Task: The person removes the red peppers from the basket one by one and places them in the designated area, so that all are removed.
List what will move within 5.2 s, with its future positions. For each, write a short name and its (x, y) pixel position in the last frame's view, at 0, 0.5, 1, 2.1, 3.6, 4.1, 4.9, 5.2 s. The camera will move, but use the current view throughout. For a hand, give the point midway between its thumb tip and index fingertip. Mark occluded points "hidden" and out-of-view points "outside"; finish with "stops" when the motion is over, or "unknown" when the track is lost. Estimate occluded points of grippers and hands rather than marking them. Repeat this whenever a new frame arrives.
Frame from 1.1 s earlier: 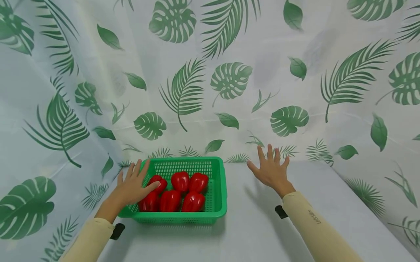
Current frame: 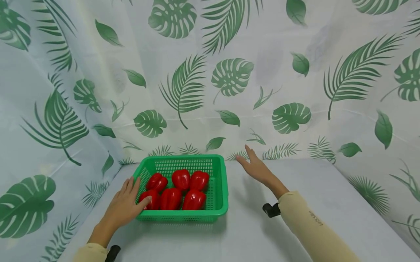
red bell pepper: (199, 180) (199, 180) (199, 180) (199, 180) (198, 179) (199, 176) (205, 167) (219, 164)
right hand: (248, 150) (222, 156) (202, 175) (196, 194) (203, 180) (203, 175) (209, 161) (223, 159)

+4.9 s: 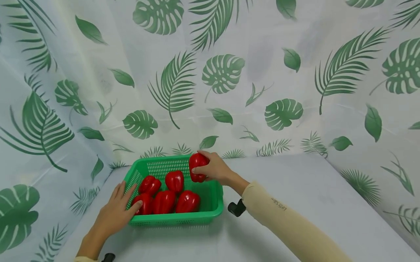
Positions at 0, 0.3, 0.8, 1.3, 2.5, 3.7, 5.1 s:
red bell pepper: (199, 167) (213, 164) (231, 164) (240, 172) (242, 181) stops
left hand: (148, 193) (148, 193) (147, 192) (145, 190) (142, 186) (140, 185) unknown
right hand: (202, 161) (217, 158) (236, 158) (245, 166) (248, 175) (221, 152) (189, 189)

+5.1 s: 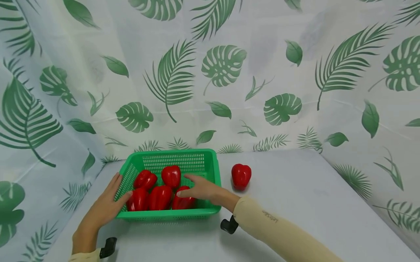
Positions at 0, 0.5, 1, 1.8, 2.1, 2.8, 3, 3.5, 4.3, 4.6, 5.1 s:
red bell pepper: (184, 199) (183, 198) (182, 198) (186, 182) (199, 180) (233, 182) (240, 186) (246, 200) (247, 207) (246, 208) (242, 206)
right hand: (188, 185) (190, 195) (190, 193) (194, 172) (208, 169) (241, 170) (248, 174) (253, 187) (253, 194) (251, 195) (256, 188)

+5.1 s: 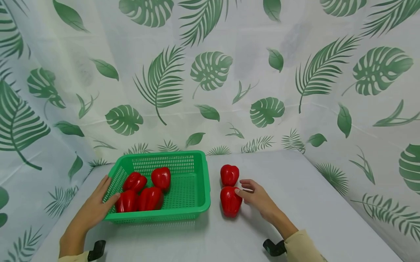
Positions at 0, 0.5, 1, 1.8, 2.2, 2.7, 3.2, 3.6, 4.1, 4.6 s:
right hand: (243, 186) (244, 171) (225, 159) (200, 150) (187, 146) (174, 149) (171, 155) (170, 161) (168, 168) (171, 172)

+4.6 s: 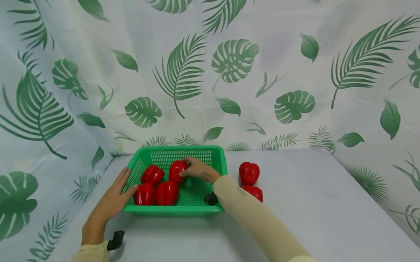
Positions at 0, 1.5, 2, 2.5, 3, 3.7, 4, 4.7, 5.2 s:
red bell pepper: (178, 172) (180, 168) (180, 162) (192, 155) (212, 149) (250, 153) (263, 159) (275, 175) (271, 177)
right hand: (188, 168) (191, 163) (192, 157) (203, 150) (223, 144) (262, 148) (273, 153) (284, 169) (280, 172)

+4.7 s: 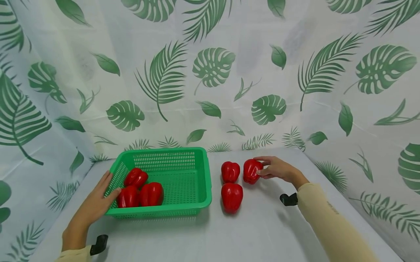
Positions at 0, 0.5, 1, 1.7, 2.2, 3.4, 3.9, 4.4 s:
right hand: (262, 166) (258, 169) (257, 166) (254, 151) (244, 144) (210, 138) (187, 149) (164, 159)

